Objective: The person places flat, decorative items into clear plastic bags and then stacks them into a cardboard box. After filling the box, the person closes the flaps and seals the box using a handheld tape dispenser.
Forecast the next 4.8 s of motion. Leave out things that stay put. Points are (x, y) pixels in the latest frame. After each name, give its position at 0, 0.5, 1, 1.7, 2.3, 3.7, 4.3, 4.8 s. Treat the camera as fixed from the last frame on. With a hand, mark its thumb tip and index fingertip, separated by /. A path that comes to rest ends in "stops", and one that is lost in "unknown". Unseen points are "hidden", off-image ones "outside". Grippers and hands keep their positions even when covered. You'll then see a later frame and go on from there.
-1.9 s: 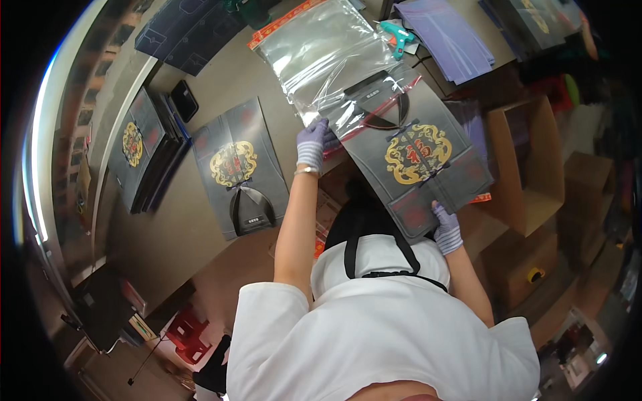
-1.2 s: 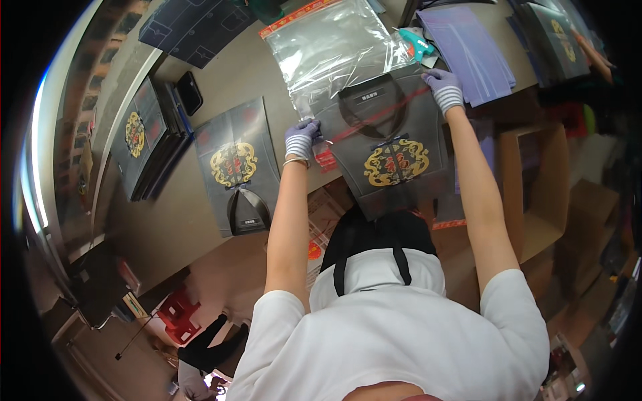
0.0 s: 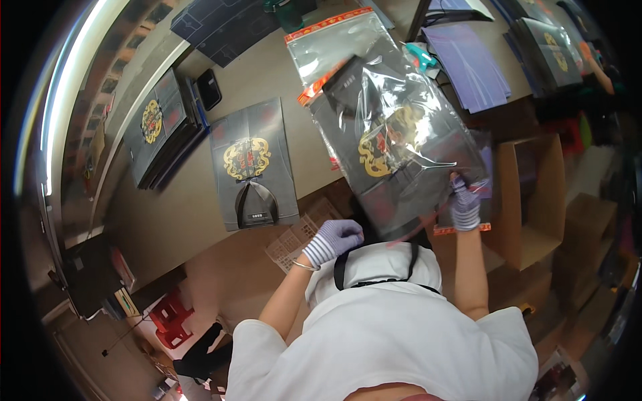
grey paper shirt with gold emblem: (396, 140) (338, 121) (342, 106) (351, 95) (315, 114) (302, 114) (304, 106) (289, 122)
clear plastic bag with orange header: (391, 140) (334, 120) (337, 105) (349, 95) (315, 114) (299, 117) (301, 108) (287, 123)
purple paper trousers: (467, 66) (467, 66) (479, 90) (440, 169) (400, 176) (290, 118) (294, 110) (272, 127)
clear plastic bag with orange header: hidden (378, 94) (378, 94) (378, 94) (378, 94) (351, 63) hidden hidden
red adhesive backing strip: hidden (381, 169) hidden hidden hidden (275, 144) stops
left hand: (361, 239)/(361, 237) (331, 152)/(332, 151) (368, 158)/(363, 147) (376, 127)/(377, 123) (345, 149)/(349, 142) (364, 156)/(354, 146) (372, 132)/(358, 121) (341, 146)/(338, 140)
right hand: (452, 175)/(452, 162) (436, 165)/(431, 166) (495, 136)/(493, 135) (442, 225)/(441, 234) (440, 214)/(437, 218) (383, 52)/(378, 47) (400, 54)/(403, 62) (362, 146)/(345, 138)

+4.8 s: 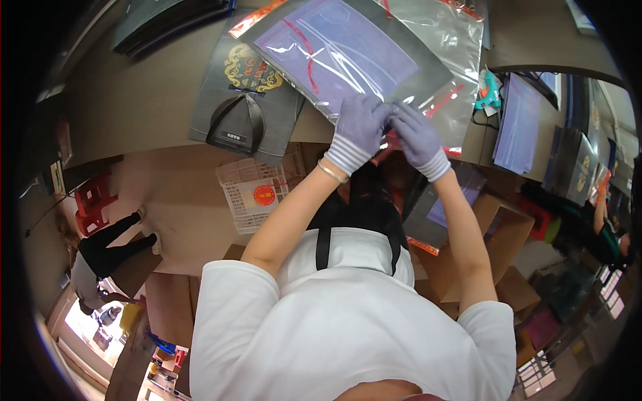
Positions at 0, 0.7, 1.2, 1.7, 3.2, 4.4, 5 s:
grey paper shirt with gold emblem: (343, 58) (330, 74) (323, 81) (312, 90) (325, 93) (328, 90) (317, 81)
clear plastic bag with orange header: (341, 58) (330, 74) (323, 81) (312, 90) (325, 93) (328, 90) (317, 81)
purple paper trousers: (336, 55) (323, 72) (315, 73) (310, 88) (321, 87) (326, 86) (313, 82)
red adhesive backing strip: (309, 55) (309, 55) (309, 55) (309, 55) (366, 191) hidden (361, 153)
left hand: (383, 121)/(386, 114) (336, 145)/(343, 134) (318, 159)/(326, 150) (305, 154)/(308, 144) (299, 165)/(300, 159) (297, 166)/(304, 167) (248, 143)/(269, 131)
right hand: (399, 132)/(391, 114) (371, 158)/(360, 150) (322, 123)/(306, 102) (324, 147)/(319, 139) (392, 211)/(385, 200) (483, 220)/(488, 216) (400, 104)/(395, 102)

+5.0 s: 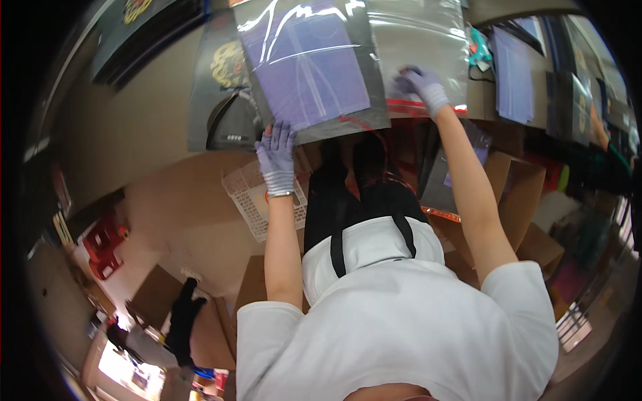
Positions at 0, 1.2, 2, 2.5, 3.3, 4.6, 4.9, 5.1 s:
grey paper shirt with gold emblem: (311, 65) (466, 168) (467, 181) stops
clear plastic bag with orange header: (311, 65) (466, 168) (467, 181) stops
clear plastic bag with orange header: outside outside outside outside (498, 43) (439, 42) (383, 66) (360, 83)
grey paper shirt with gold emblem: (223, 82) (243, 81) (423, 111) (468, 147) (473, 94) stops
left hand: (252, 142)/(272, 127) (219, 144)/(192, 167) (313, 80)/(313, 68) outside (425, 96)/(429, 95) (362, 78)/(355, 33) (357, 130)/(366, 107) (348, 100)/(350, 97)
right hand: (397, 73)/(391, 72) (443, 172)/(444, 159) (488, 179)/(471, 156) (478, 216)/(482, 207) (429, 107)/(433, 98) (415, 57)/(408, 49) (384, 124)/(379, 114) (429, 130)/(428, 121)

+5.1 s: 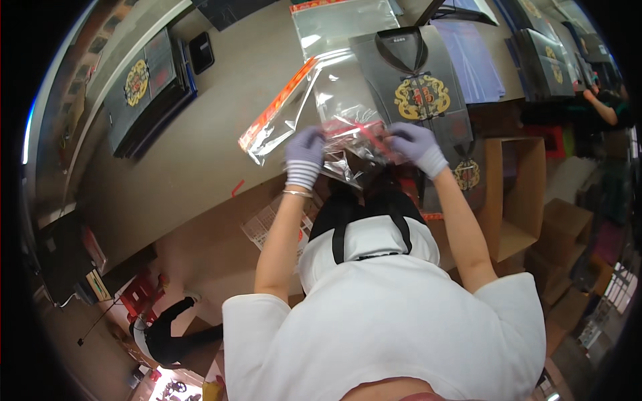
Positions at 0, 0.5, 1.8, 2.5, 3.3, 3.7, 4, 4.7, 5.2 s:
clear plastic bag with orange header: (316, 120) (280, 24) (342, 56) (343, 63) (335, 61) (332, 62) (332, 60) (345, 61) (341, 64)
grey paper shirt with gold emblem: (419, 92) (423, 94) (412, 146) (411, 154) stops
left hand: (317, 136)/(318, 133) (338, 59)/(336, 47) (313, 128)/(300, 117) (321, 129)/(313, 118) (339, 133)/(323, 110) (320, 117)/(315, 111) (309, 120)/(305, 118) (323, 127)/(321, 124) (317, 124)/(314, 122)
right hand: (392, 141)/(390, 133) (434, 150)/(439, 143) (461, 179)/(458, 167) (460, 189)/(457, 179) (458, 191)/(456, 182) (457, 191)/(456, 181) (454, 195)/(453, 187) (446, 196)/(443, 191) (447, 198)/(444, 190)

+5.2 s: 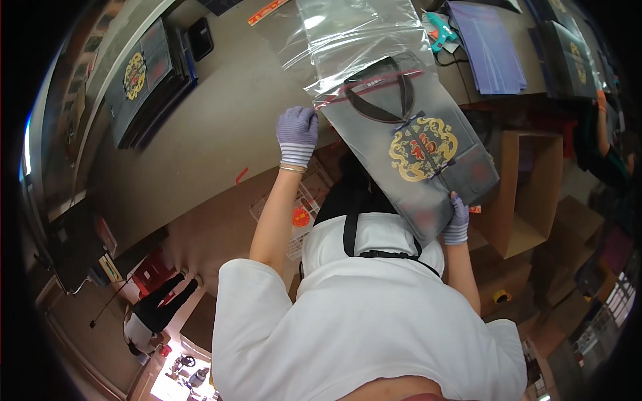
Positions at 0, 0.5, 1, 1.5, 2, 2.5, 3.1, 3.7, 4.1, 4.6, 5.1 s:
clear plastic bag with orange header: (336, 52) (320, 39) (314, 38) (320, 20) (320, 20) (363, 69) (342, 105) (351, 56) (354, 54) (349, 50) (333, 72)
grey paper shirt with gold emblem: (416, 145) (398, 130) (379, 95) (377, 92) (381, 96) (384, 107) (346, 108) (354, 57) (357, 55) (351, 51) (335, 72)
purple paper trousers: (487, 48) (487, 48) (487, 48) (487, 48) (487, 48) (487, 48) (487, 48) (487, 48) (496, 62) (467, 126) (432, 142)
red adhesive backing strip: hidden hidden hidden hidden hidden hidden hidden (376, 80) (355, 73) stops
left hand: (315, 114)/(313, 112) (305, 104)/(309, 103) (302, 86)/(299, 88) (295, 79)/(296, 77) (301, 79)/(297, 83) (332, 136)/(332, 136) (345, 208)/(343, 207) (369, 163)/(371, 165) (386, 111)/(384, 99) (383, 89)/(382, 85) (379, 95)/(377, 89)
right hand: (454, 194)/(452, 185) (425, 198)/(422, 183) (398, 18)/(395, 17) (400, 21)/(400, 17) (392, 19)/(392, 16) (440, 89)/(437, 85) (422, 143)/(420, 143) (417, 116)/(413, 112) (491, 95)/(486, 108) (471, 190)/(469, 187) (450, 194)/(444, 195)

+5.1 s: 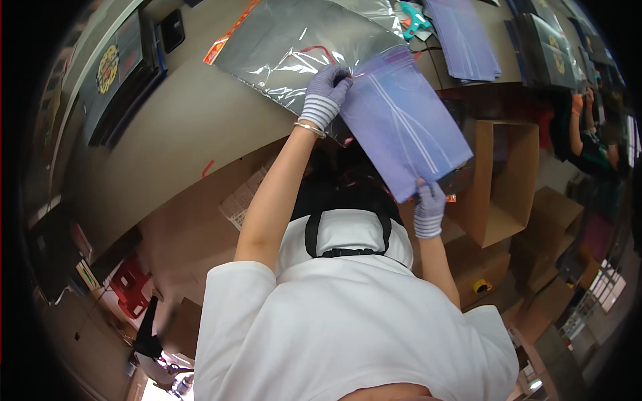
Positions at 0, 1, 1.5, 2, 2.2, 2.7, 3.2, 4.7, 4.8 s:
clear plastic bag with orange header: (301, 58) (288, 67) (294, 64) (288, 61) (295, 54) (287, 57) (283, 61) (304, 94) (303, 94)
grey paper shirt with gold emblem: (303, 58) (290, 67) (296, 64) (290, 61) (297, 54) (289, 57) (285, 61) (304, 94) (303, 94)
purple paper trousers: (403, 122) (461, 33) (461, 33) (461, 33) (469, 38) (477, 78) (432, 114) (270, 109) (270, 109)
red adhesive backing strip: (316, 49) (316, 49) (324, 76) (442, 99) (441, 89) hidden hidden hidden hidden
left hand: (347, 81)/(346, 75) (317, 90)/(316, 88) (320, 90)/(319, 88) (315, 93)/(315, 90) (315, 93)/(316, 90) (319, 84)/(318, 84) (328, 73)/(325, 70) (287, 154)/(297, 156) (287, 155)/(296, 156)
right hand: (423, 180)/(417, 181) (381, 158)/(381, 157) (358, 112)/(359, 106) (455, 92)/(444, 107) (454, 69)/(443, 84) (466, 148)/(461, 145) (431, 194)/(426, 189) (300, 162)/(300, 154) (299, 163)/(299, 154)

